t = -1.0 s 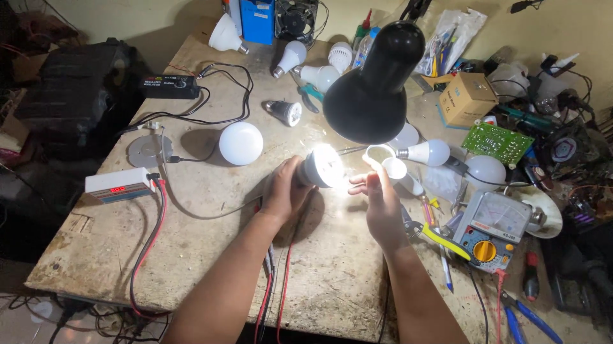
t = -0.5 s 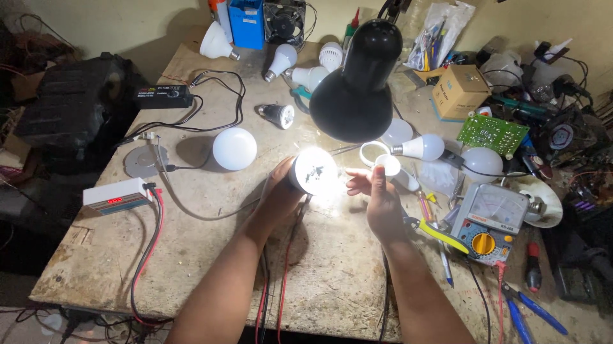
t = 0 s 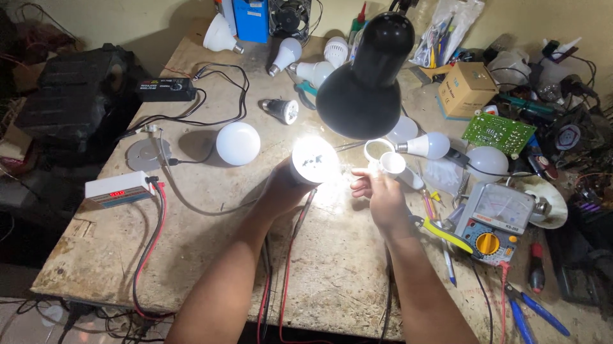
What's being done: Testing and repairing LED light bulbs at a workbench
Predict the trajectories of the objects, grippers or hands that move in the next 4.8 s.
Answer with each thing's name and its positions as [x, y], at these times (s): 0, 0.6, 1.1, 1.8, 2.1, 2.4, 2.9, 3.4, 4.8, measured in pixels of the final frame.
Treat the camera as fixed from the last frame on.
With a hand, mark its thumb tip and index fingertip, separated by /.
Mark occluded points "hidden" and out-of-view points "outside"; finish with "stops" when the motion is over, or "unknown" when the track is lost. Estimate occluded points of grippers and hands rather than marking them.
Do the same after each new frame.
white LED bulb without dome: [313, 160] [307, 151] [300, 145] [294, 142] [295, 143] [299, 150] [302, 162] [298, 151] [330, 185]
corded lamp socket: hidden [299, 173] [294, 166] [288, 163] [289, 164] hidden hidden hidden [309, 180]
left hand: [322, 180]/[313, 165] [327, 175]/[309, 152] [321, 163]/[301, 161] [305, 165]/[291, 159] [305, 164]/[291, 157] [301, 164]/[291, 152] [304, 162]/[290, 155] [301, 161]/[287, 151] [310, 174]/[309, 174]
right hand: [373, 168]/[351, 175] [348, 188]/[345, 183] [341, 194]/[340, 191] [336, 200]/[338, 196] [335, 201]/[337, 196] [334, 200]/[337, 196] [335, 202]/[338, 197] [334, 202]/[338, 197] [325, 195]/[336, 175]

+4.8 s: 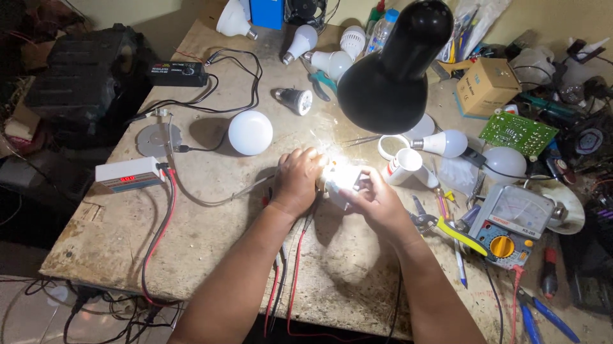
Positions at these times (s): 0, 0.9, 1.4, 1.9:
white LED bulb without dome: [344, 180] [347, 178] [364, 168] [339, 129]
corded lamp socket: [321, 174] [324, 175] [316, 170] [339, 218]
left hand: [322, 167]/[322, 167] [318, 170]/[321, 166] [333, 190]/[308, 161] [342, 241]/[341, 202]
right hand: [339, 190]/[350, 169] [342, 210]/[348, 167] [351, 188]/[381, 153] [321, 141]/[359, 108]

